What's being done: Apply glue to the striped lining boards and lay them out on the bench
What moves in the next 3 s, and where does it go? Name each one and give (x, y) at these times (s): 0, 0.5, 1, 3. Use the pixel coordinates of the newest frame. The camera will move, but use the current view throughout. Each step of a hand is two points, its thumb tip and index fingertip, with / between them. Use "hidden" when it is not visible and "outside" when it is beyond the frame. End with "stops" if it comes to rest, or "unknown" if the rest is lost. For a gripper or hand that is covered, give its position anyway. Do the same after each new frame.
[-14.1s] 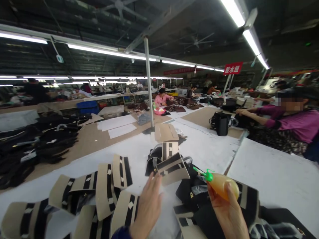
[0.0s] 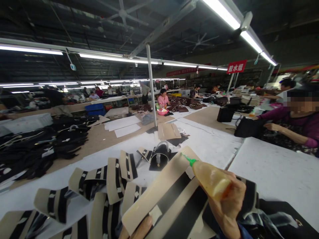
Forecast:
yellow glue bottle with green nozzle: (212, 179) (207, 180) (199, 178) (223, 191)
beige lining board with black stripes: hidden hidden (163, 206) (152, 193)
right hand: (201, 180)/(223, 175) (196, 180)/(217, 176) (189, 182)/(208, 175) (224, 185)/(223, 179)

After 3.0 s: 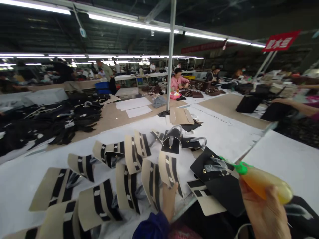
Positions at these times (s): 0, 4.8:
beige lining board with black stripes: (169, 171) (192, 163)
left hand: (177, 181)/(169, 174) (201, 129)/(199, 128)

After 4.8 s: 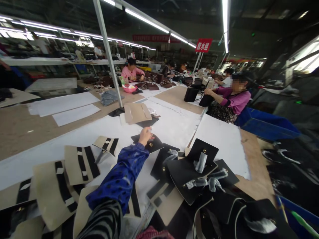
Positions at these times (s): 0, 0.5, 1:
black panel with striped beige lining: (149, 141) (201, 167) (196, 179)
left hand: (153, 129)/(152, 128) (183, 151)/(183, 151) (187, 173)/(185, 170)

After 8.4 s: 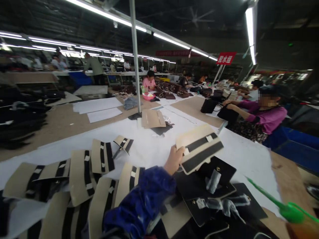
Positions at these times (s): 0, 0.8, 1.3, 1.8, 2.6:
black panel with striped beige lining: (199, 147) (147, 144) (129, 143) stops

